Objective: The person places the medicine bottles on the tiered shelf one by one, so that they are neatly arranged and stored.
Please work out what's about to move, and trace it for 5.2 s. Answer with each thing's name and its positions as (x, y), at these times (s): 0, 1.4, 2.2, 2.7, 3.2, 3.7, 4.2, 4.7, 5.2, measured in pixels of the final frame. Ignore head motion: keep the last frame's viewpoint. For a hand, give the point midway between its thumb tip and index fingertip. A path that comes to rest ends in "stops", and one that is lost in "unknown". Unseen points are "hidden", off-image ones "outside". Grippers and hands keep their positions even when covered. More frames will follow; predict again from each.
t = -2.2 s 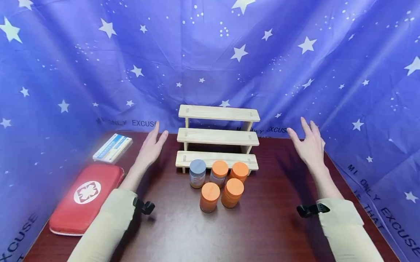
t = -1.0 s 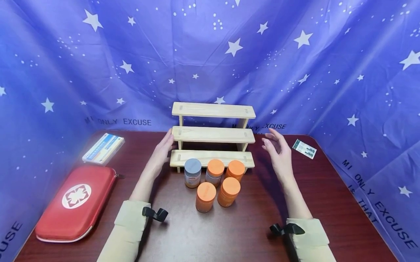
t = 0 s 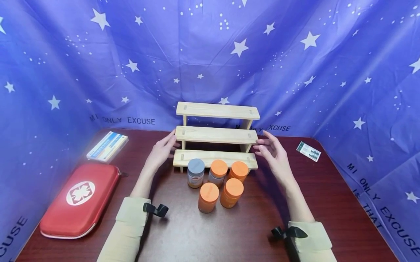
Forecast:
orange medicine bottle: (238, 172) (238, 172) (238, 172) (238, 172) (238, 172) (239, 171) (247, 167) (255, 157) (252, 139)
right hand: (265, 139) (260, 142) (250, 153) (241, 170) (240, 173) (242, 172) (253, 165) (262, 151) (257, 131)

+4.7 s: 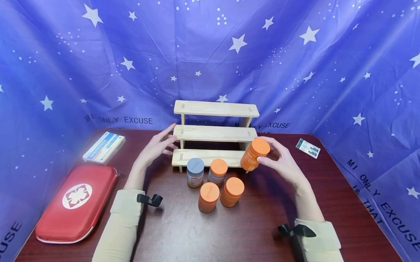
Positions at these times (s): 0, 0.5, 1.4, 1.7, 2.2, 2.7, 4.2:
orange medicine bottle: (255, 155) (251, 137) (212, 115) (202, 116) (199, 121) stops
right hand: (261, 149) (257, 129) (214, 108) (204, 108) (200, 114) (202, 114) (241, 164)

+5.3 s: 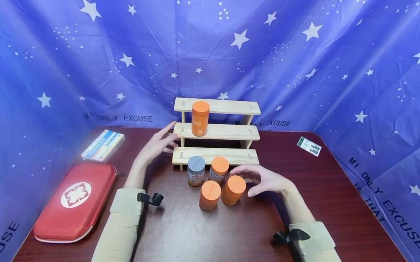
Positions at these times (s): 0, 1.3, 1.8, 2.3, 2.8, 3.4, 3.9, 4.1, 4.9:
orange medicine bottle: (234, 191) (237, 188) (244, 179) (248, 161) (249, 154) (243, 128) (227, 114) (225, 114) (223, 118)
right hand: (242, 184) (242, 185) (250, 176) (255, 158) (257, 150) (247, 122) (230, 105) (228, 105) (225, 110)

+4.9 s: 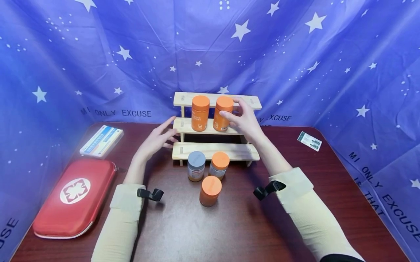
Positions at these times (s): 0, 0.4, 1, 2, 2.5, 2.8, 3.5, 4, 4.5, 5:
right hand: (226, 105) (225, 105) (225, 105) (253, 120) (252, 139) (246, 143) (236, 148) (232, 153) (225, 160) (222, 162)

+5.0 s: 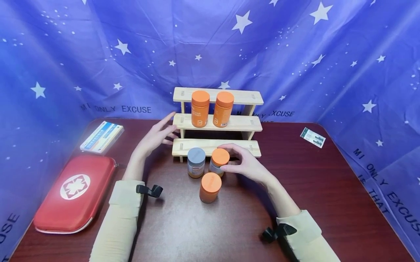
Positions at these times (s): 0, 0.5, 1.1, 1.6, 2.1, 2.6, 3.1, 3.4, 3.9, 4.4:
orange-capped bottle with gray label: (219, 162) (219, 162) (221, 162) (226, 159) (234, 150) (248, 128) (255, 107) (251, 106) (248, 109) (245, 110)
right hand: (222, 159) (221, 160) (223, 159) (230, 153) (238, 144) (252, 120) (261, 98) (257, 97) (252, 100) (248, 101)

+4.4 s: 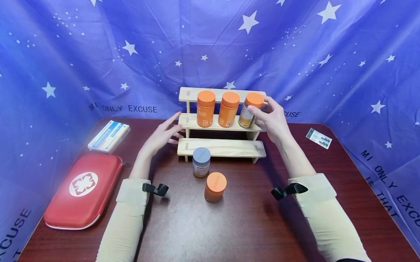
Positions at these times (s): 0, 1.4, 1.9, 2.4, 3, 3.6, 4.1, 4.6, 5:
orange medicine bottle: (215, 187) (215, 187) (215, 187) (215, 187) (215, 187) (215, 187) (215, 188) (221, 180) (237, 152)
right hand: (254, 102) (273, 106) (256, 136) (241, 149) (227, 170) (219, 186) (217, 186) (224, 177) (240, 147)

